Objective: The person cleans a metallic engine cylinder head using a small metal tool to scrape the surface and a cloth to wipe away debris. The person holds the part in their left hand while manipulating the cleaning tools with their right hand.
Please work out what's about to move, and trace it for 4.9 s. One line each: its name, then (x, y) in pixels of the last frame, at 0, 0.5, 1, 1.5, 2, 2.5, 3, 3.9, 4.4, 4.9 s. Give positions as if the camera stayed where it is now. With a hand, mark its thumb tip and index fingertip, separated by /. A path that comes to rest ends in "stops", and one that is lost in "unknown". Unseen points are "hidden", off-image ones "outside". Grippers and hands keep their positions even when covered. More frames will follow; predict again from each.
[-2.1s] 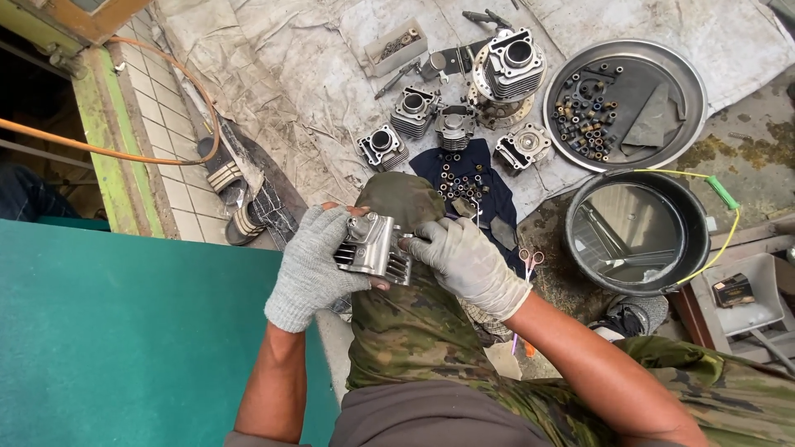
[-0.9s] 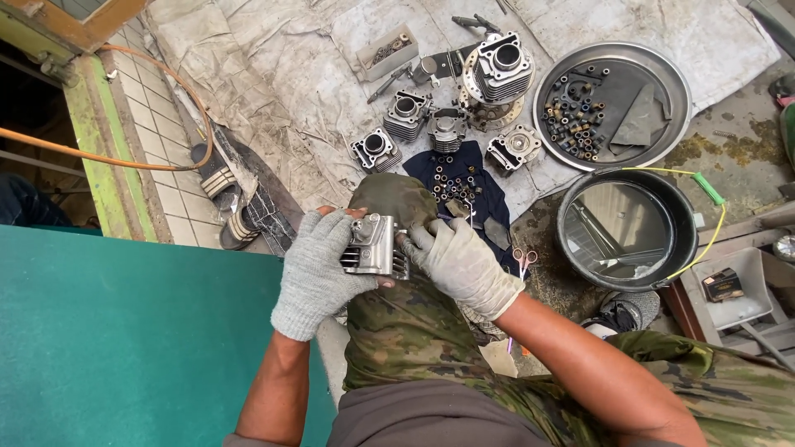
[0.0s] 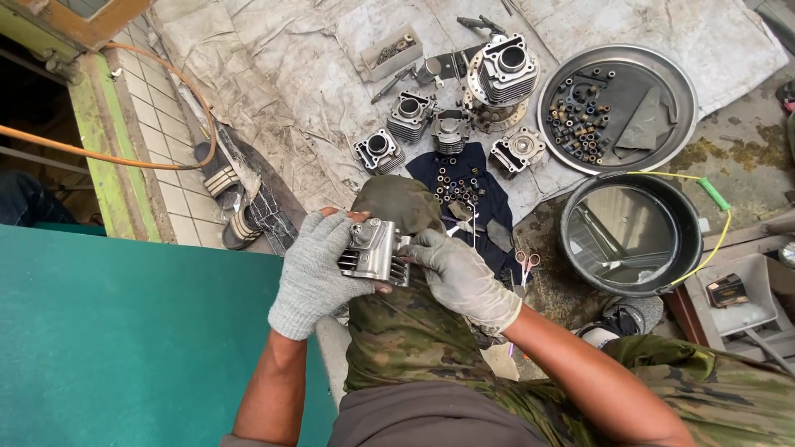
small brownish scrap of abrasive cloth: (402, 248) (411, 233) (419, 218) (405, 243) hidden hidden hidden hidden hidden (415, 246)
left hand: (389, 294)/(367, 217) (385, 293)/(361, 216) (368, 284)/(346, 205) (387, 292)/(369, 214) (387, 293)/(367, 216) (392, 293)/(371, 216) (393, 291)/(377, 216) (391, 291)/(367, 214) (391, 293)/(375, 217) (399, 293)/(387, 216)
right hand: (418, 253)/(396, 257) (463, 230)/(448, 223) (440, 233)/(426, 225) (414, 253)/(416, 250) (424, 260)/(414, 253) (449, 232)/(432, 229) (433, 243)/(421, 242) (468, 242)/(455, 216) (427, 251)/(418, 250) (423, 253)/(410, 257)

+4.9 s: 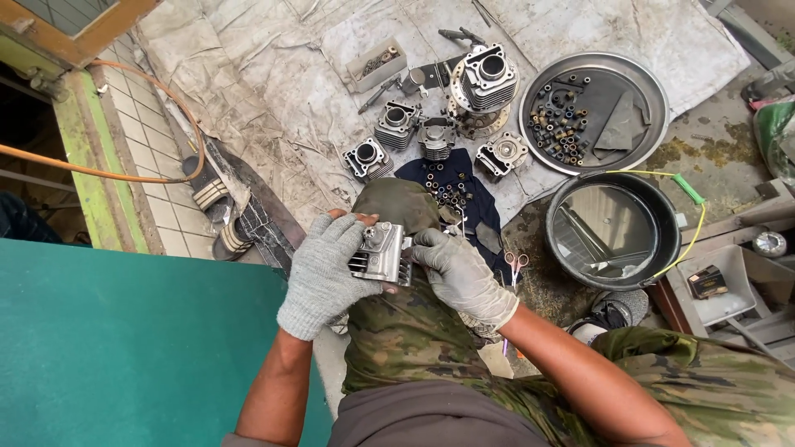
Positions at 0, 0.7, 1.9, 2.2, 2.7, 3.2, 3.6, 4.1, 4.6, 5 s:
silver finned engine cylinder head: (380, 253) (367, 237) (378, 241) (370, 234) (360, 237) (366, 244) (370, 243) (381, 226) (380, 225) (372, 243)
pink-handled scissors: (514, 266) (514, 266) (514, 266) (514, 266) (514, 266) (514, 266) (514, 266) (514, 266) (517, 256) (492, 190)
small brownish scrap of abrasive cloth: (407, 248) hidden (422, 223) (427, 221) (449, 212) stops
left hand: (394, 294)/(380, 219) (378, 276)/(365, 205) (391, 282)/(376, 203) (376, 270)/(371, 199) (360, 274)/(356, 198) (385, 276)/(363, 204) (389, 285)/(364, 210) (391, 261)/(365, 198) (395, 261)/(367, 200) (373, 246)/(357, 219)
right hand: (416, 255)/(404, 259) (418, 241)/(415, 240) (442, 237)/(429, 227) (442, 232)/(430, 232) (465, 214)/(454, 205) (496, 275)/(494, 276) (501, 284)/(504, 287) (505, 277)/(513, 286) (508, 273)/(511, 274) (471, 204)/(479, 202)

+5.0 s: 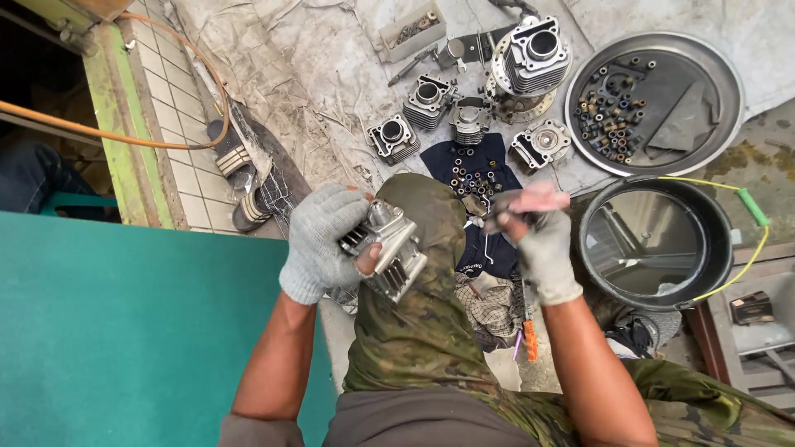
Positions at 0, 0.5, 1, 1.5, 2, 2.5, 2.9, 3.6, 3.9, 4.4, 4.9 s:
silver finned engine cylinder head: (386, 247) (375, 255) (383, 254) (386, 280) (387, 269) stops
pink-handled scissors: (527, 204) (446, 266) (453, 258) (450, 278) (456, 265) (453, 265) (460, 258) (457, 256) (460, 254) (456, 259) (453, 267)
left hand: (387, 251)/(373, 218) (374, 259)/(362, 225) (386, 256)/(369, 225) (408, 336)/(362, 243) (411, 307)/(371, 232) (408, 305)/(367, 237) (411, 306)/(370, 239) (409, 307)/(365, 239) stops
right hand: (500, 209)/(510, 207) (418, 265)/(427, 256) (422, 251)/(429, 249) (431, 260)/(430, 253) (423, 252)/(434, 250) (411, 258)/(424, 256) (419, 250)/(427, 246) (423, 249)/(428, 244) (417, 246)/(424, 241) (414, 255)/(423, 251) (424, 255)/(424, 255)

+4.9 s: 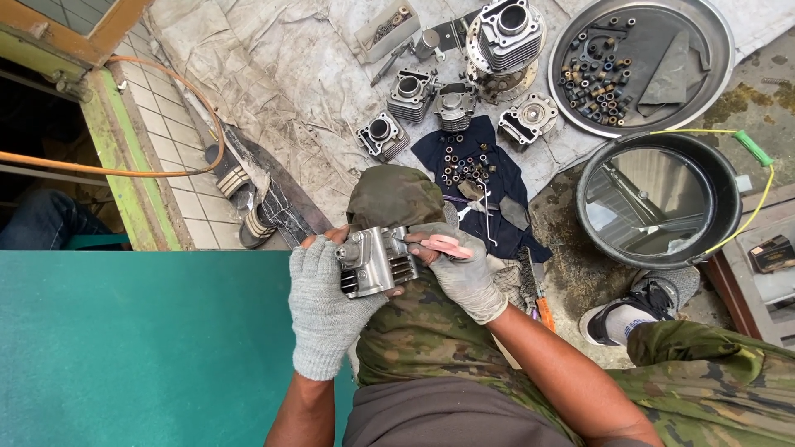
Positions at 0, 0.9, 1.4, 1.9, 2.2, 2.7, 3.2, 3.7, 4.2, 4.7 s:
silver finned engine cylinder head: (376, 260) (362, 271) (351, 265) (347, 250) (347, 296) (369, 222) (373, 253) (369, 265) (375, 264) (383, 265)
pink-handled scissors: (437, 245) (507, 217) (522, 248) hidden hidden hidden hidden hidden hidden hidden
small brownish scrap of abrasive cloth: (471, 190) (471, 190) (471, 190) (471, 190) (466, 189) (439, 131) (402, 234) (398, 247) (406, 247) (412, 241)
thin metal scraping tool: hidden hidden hidden hidden (466, 205) (450, 158) (411, 246) (410, 235) (423, 244) (425, 232)
left hand: (401, 294)/(349, 232) (393, 314)/(333, 238) (376, 312)/(323, 239) (354, 282)/(314, 234) (312, 290)/(317, 267) (367, 237)/(351, 195) (389, 270)/(353, 217) (380, 277)/(346, 232) (390, 277)/(354, 230) (402, 282)/(370, 231)
right hand: (414, 240)/(415, 240) (498, 232)/(509, 196) (519, 236)/(522, 227) (483, 211)/(484, 205) (463, 211)/(470, 201) (451, 168)/(449, 163) (422, 245)/(430, 246) (415, 249)/(413, 220) (427, 247)/(431, 243) (433, 238)/(434, 248)

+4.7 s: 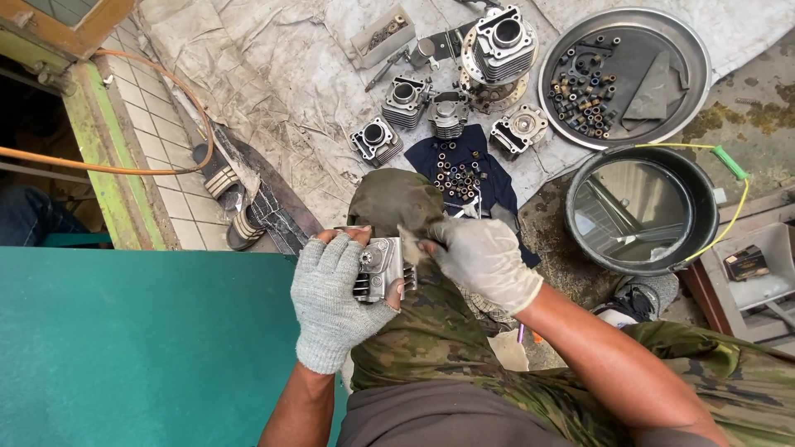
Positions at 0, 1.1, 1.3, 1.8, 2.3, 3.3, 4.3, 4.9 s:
small brownish scrap of abrasive cloth: (411, 245) (414, 242) (413, 253) (417, 262) (420, 245) (413, 238) (420, 239) (424, 236)
thin metal scraping tool: (422, 236) (425, 236) (424, 248) (427, 253) (432, 242) (420, 238) (434, 243) (438, 237)
left hand: (402, 285)/(371, 234) (398, 279)/(368, 228) (400, 279)/(369, 228) (400, 278)/(370, 227) (401, 278)/(372, 229) (403, 277)/(375, 229) (386, 270)/(368, 227) (386, 271)/(369, 228)
right hand: (430, 242)/(431, 252) (430, 239)/(432, 240) (423, 250)/(429, 245) (430, 258)/(432, 251) (430, 246)/(432, 235) (425, 244)/(426, 240) (437, 246)/(441, 247) (444, 240)/(443, 239)

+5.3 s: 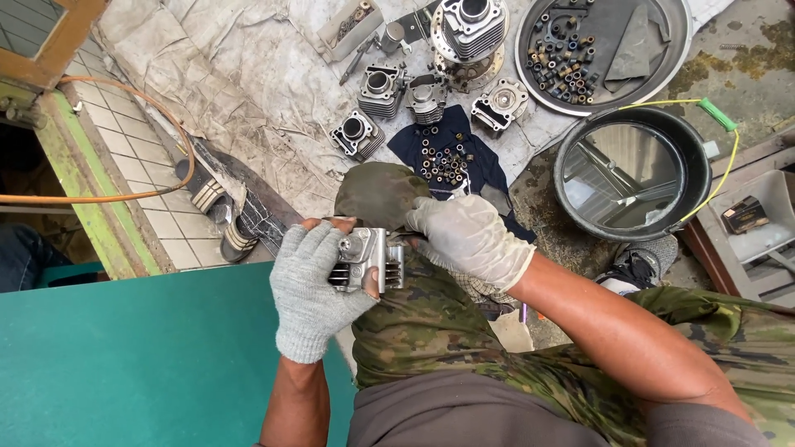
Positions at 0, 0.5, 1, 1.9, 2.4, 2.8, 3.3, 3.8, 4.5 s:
small brownish scrap of abrasive cloth: (402, 233) (402, 237) (412, 235) (428, 232) (454, 216) (476, 203) (507, 185) stops
thin metal scraping tool: (410, 233) hidden hidden (435, 237) (460, 243) hidden hidden hidden hidden
right hand: (411, 241)/(415, 227) (410, 256)/(415, 241) (447, 221)/(452, 215) (443, 240)/(444, 235) (475, 258)/(482, 245) (459, 243)/(452, 249) (436, 243)/(419, 235) (412, 238)/(416, 238) (402, 237)/(424, 244)

